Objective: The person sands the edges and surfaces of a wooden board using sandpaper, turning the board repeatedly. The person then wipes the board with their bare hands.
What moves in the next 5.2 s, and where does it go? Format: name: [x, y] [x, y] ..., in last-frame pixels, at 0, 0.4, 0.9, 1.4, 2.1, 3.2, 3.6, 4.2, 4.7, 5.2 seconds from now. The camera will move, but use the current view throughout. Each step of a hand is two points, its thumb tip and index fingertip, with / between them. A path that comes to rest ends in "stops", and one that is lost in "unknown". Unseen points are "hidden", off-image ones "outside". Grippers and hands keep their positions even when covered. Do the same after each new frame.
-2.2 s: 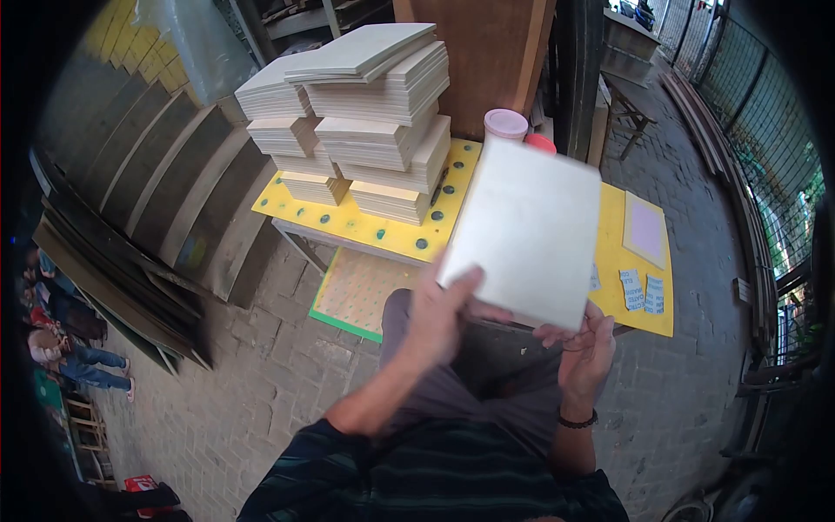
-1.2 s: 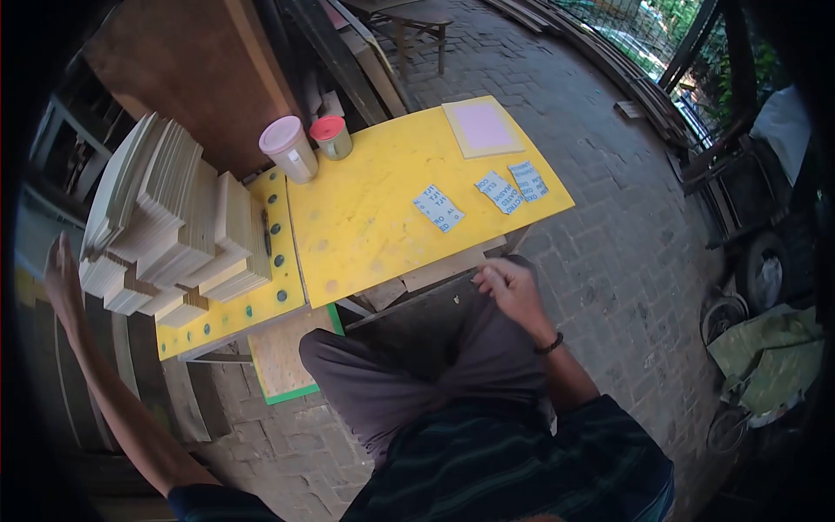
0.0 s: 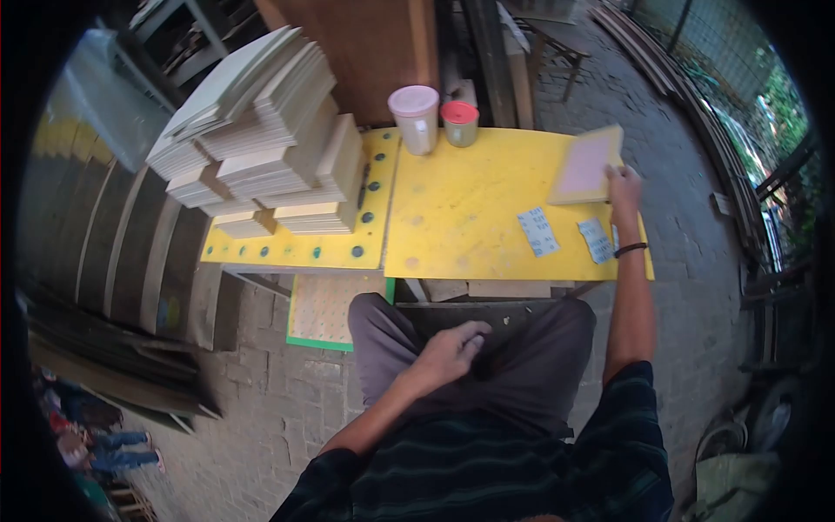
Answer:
wooden board with pinkish-centered face: [586, 167] [470, 212] [471, 229] [478, 226] [491, 232] [481, 238] [487, 238] [491, 235] [486, 235] [498, 226]
sandpaper piece with blue print: [538, 232] [538, 235] [539, 239] [549, 202] [477, 221] [489, 211] [511, 199] [532, 194] [496, 200] [452, 226]
left hand: [479, 341]/[484, 327] [468, 293]/[439, 230] [465, 271]/[460, 248] [463, 245]/[459, 236] [471, 253]/[471, 243] [473, 250]/[468, 236] [477, 251]/[474, 235] [481, 246]/[480, 233] [476, 245]/[471, 234] [478, 246]/[471, 236]
right hand: [606, 166]/[607, 172] [532, 225]/[535, 222] [517, 231]/[521, 224] [547, 217]/[540, 204] [503, 259]/[487, 222] [520, 243]/[504, 205] [535, 231]/[525, 194] [542, 228]/[532, 194] [505, 240]/[494, 202] [478, 262]/[466, 222]

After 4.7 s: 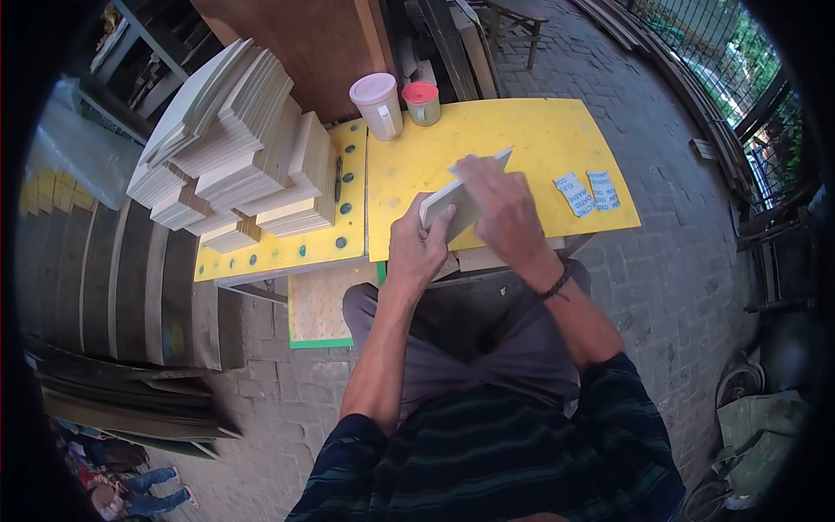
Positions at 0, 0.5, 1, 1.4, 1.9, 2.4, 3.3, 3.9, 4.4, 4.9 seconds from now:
wooden board with pinkish-centered face: [459, 202] [470, 192] [443, 208] [442, 210] [450, 209] [462, 208] [476, 197] [454, 207] [457, 196] [467, 191]
sandpaper piece with blue print: [463, 167] [422, 196] [440, 165] [435, 168] [464, 161] [462, 175] [509, 147] [464, 155] [439, 171] [424, 190]
left hand: [449, 212]/[442, 203] [450, 213]/[443, 205] [437, 217]/[432, 201] [436, 222]/[432, 202] [439, 223]/[432, 204] [451, 221]/[443, 206] [458, 220]/[451, 203] [441, 217]/[438, 203] stops
right hand: [477, 203]/[458, 166] [451, 227]/[430, 188] [459, 202]/[443, 162] [448, 205]/[436, 168] [473, 195]/[459, 160] [488, 201]/[475, 166] [522, 178]/[511, 144] [475, 191]/[461, 155] [465, 208]/[449, 165] [461, 216]/[445, 178]

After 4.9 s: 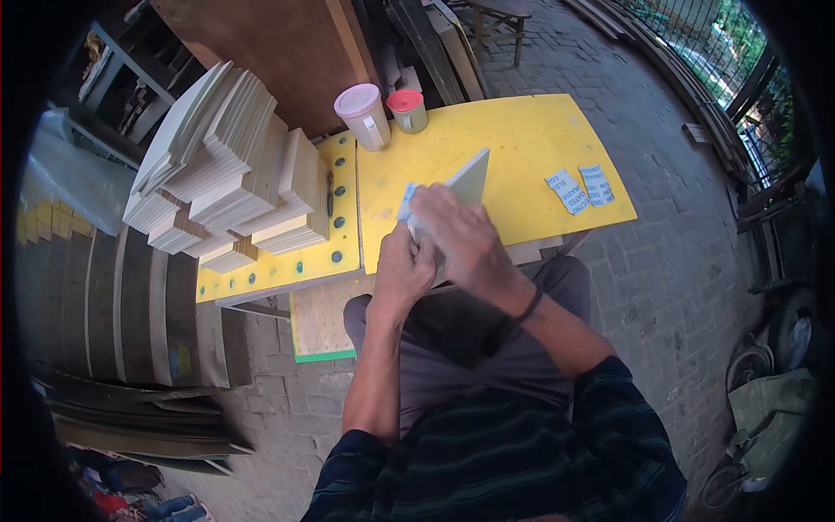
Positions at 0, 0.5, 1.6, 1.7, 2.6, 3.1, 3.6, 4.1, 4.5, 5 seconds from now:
wooden board with pinkish-centered face: [455, 198] [460, 205] [464, 203] [469, 199] [472, 203] [474, 198] [466, 196] [445, 210] [449, 210] [456, 208]
sandpaper piece with blue print: [411, 202] [484, 148] [495, 149] [507, 149] [445, 183] [444, 188] [431, 186] [451, 155] [470, 145] [480, 147]
left hand: [431, 232]/[423, 215] [447, 230]/[439, 212] [451, 228]/[446, 207] [450, 228]/[444, 208] [452, 222]/[447, 207] [452, 224]/[446, 206] [445, 223]/[439, 207] [433, 223]/[429, 206] [437, 224]/[434, 210] [442, 226]/[437, 211]
right hand: [450, 225]/[431, 188] [501, 185]/[484, 148] [511, 182]/[497, 148] [519, 176]/[503, 143] [472, 221]/[448, 189] [481, 221]/[456, 186] [457, 225]/[448, 181] [463, 197]/[451, 159] [478, 183]/[471, 148] [492, 180]/[485, 142]

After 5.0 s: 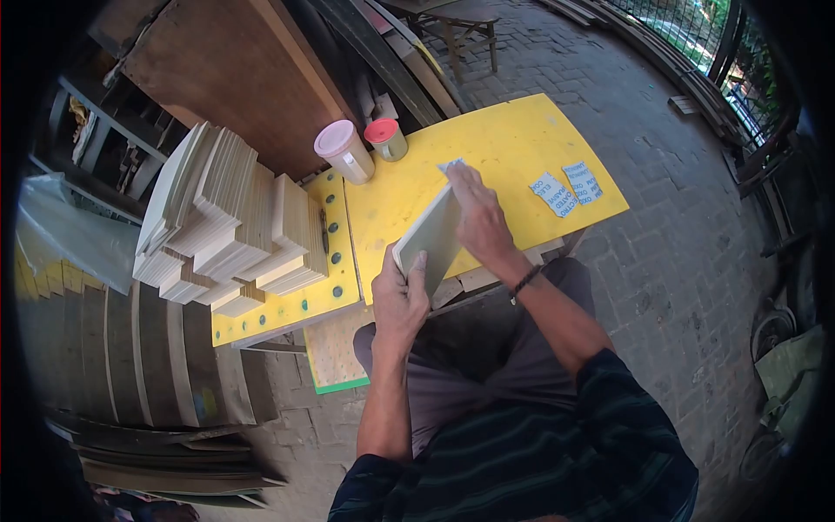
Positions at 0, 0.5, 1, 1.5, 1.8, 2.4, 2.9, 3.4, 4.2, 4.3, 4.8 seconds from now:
wooden board with pinkish-centered face: [432, 235] [431, 234] [422, 242] [413, 247] [418, 247] [424, 239] [442, 208] [435, 218] [425, 226] [425, 226] [417, 221]
sandpaper piece with blue print: [451, 168] [453, 164] [429, 173] [397, 200] [427, 168] [449, 175] [430, 159] [400, 203] [415, 171] [420, 161] [368, 231]
left hand: [420, 255]/[415, 240] [418, 255]/[412, 242] [413, 256]/[404, 239] [403, 256]/[396, 241] [405, 258]/[399, 243] [402, 262]/[395, 248] [418, 251]/[411, 248] [422, 234]/[421, 221] [421, 236]/[414, 218] [416, 236]/[410, 217] [411, 248]/[406, 234]
right hand: [469, 199]/[455, 163] [474, 194]/[458, 165] [443, 212]/[428, 179] [426, 233]/[403, 201] [442, 206]/[424, 171] [463, 192]/[450, 175] [467, 181]/[446, 154] [442, 223]/[416, 193] [437, 217]/[418, 178] [436, 215]/[418, 173] [410, 250]/[383, 216]

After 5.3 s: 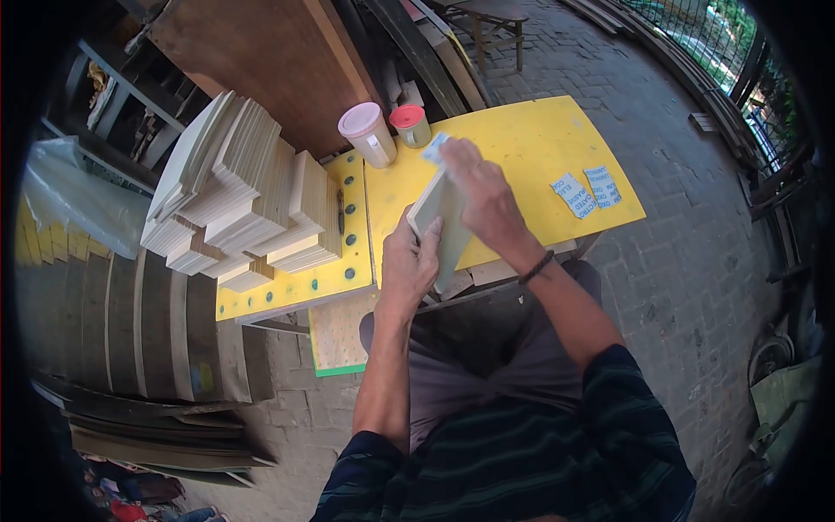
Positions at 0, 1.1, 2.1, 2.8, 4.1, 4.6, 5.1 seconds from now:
sandpaper piece with blue print: [437, 149] [428, 175] [449, 167] [412, 175] [422, 162] [461, 137] [391, 227]
left hand: [439, 224]/[431, 204] [438, 234]/[430, 212] [443, 238]/[435, 216] [431, 232]/[429, 218] [429, 237]/[421, 212] stops
right hand: [456, 199]/[437, 159] [458, 209]/[438, 171] [467, 199]/[456, 165] [439, 223]/[420, 183] [447, 205]/[430, 166] [480, 169]/[464, 131] [432, 244]/[406, 217]

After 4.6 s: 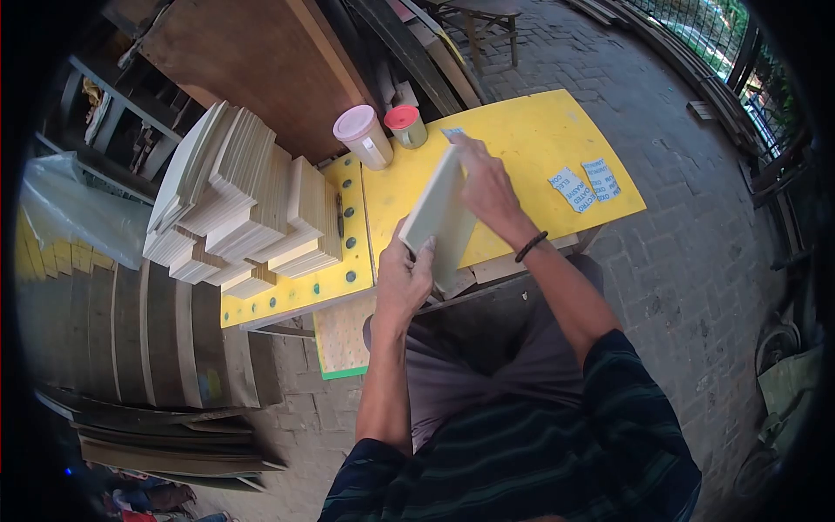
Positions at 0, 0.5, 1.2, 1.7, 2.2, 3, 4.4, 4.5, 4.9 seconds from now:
wooden board with pinkish-centered face: [441, 215] [443, 205] [449, 209] [464, 205] [449, 217] [453, 207] [457, 220] [455, 224] [457, 217]
sandpaper piece with blue print: [454, 136] [386, 229] [458, 130] [419, 181] [441, 166] [422, 193] [473, 140] [466, 148] [499, 145]
left hand: [430, 241]/[422, 215] [431, 239]/[423, 220] [435, 238]/[424, 215] [446, 249]/[437, 237] [445, 241]/[439, 224] [444, 241]/[436, 223] [452, 246]/[443, 224] [451, 247]/[442, 226] [442, 251]/[434, 231]
right hand: [474, 167]/[457, 129] [428, 245]/[401, 220] [473, 158]/[456, 130] [457, 205]/[435, 174] [463, 205]/[450, 169] [451, 231]/[434, 193] [489, 176]/[477, 141] [485, 183]/[472, 148] [510, 165]/[497, 142]

